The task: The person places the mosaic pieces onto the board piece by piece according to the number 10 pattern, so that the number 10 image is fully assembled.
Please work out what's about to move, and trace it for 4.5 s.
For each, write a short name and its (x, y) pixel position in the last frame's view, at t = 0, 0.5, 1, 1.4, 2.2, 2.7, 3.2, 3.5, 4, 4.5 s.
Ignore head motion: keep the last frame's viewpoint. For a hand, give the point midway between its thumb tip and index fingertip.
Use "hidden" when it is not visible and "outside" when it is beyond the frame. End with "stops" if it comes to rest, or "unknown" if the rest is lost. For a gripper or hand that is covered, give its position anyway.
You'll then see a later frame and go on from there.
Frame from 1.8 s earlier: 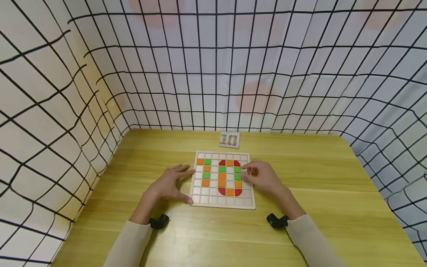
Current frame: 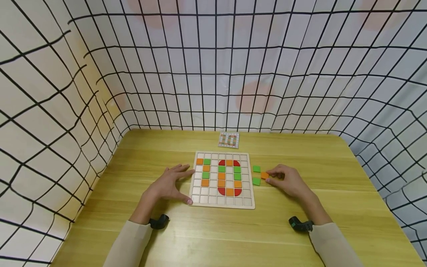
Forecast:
orange square tile: (265, 176) (257, 172) (243, 174) (225, 178) (206, 188) stops
right hand: (268, 176) (260, 172) (247, 175) (229, 178) (210, 188) (209, 190) (209, 189) (216, 184) (237, 174) (256, 170)

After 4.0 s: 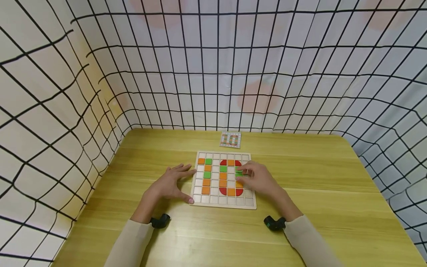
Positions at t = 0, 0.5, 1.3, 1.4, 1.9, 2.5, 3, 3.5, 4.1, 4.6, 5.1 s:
green square tile: (258, 169) (258, 169) (262, 171) (262, 171) (259, 171) (240, 174) (218, 180) (202, 187) (198, 189) stops
right hand: (239, 175) (257, 170) (266, 171) (266, 172) (263, 171) (245, 175) (222, 182) (206, 187) (202, 191) (202, 190) (209, 186)

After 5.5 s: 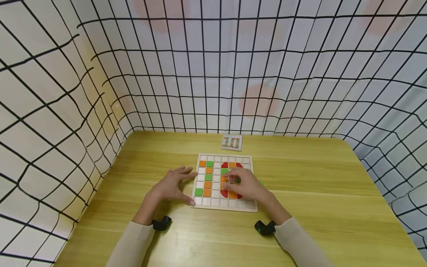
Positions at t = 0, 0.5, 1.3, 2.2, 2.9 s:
green square tile: (262, 183) (260, 183) (259, 184) (254, 181) (228, 188)
right hand: (226, 181) (252, 177) (262, 184) (257, 182) (232, 189)

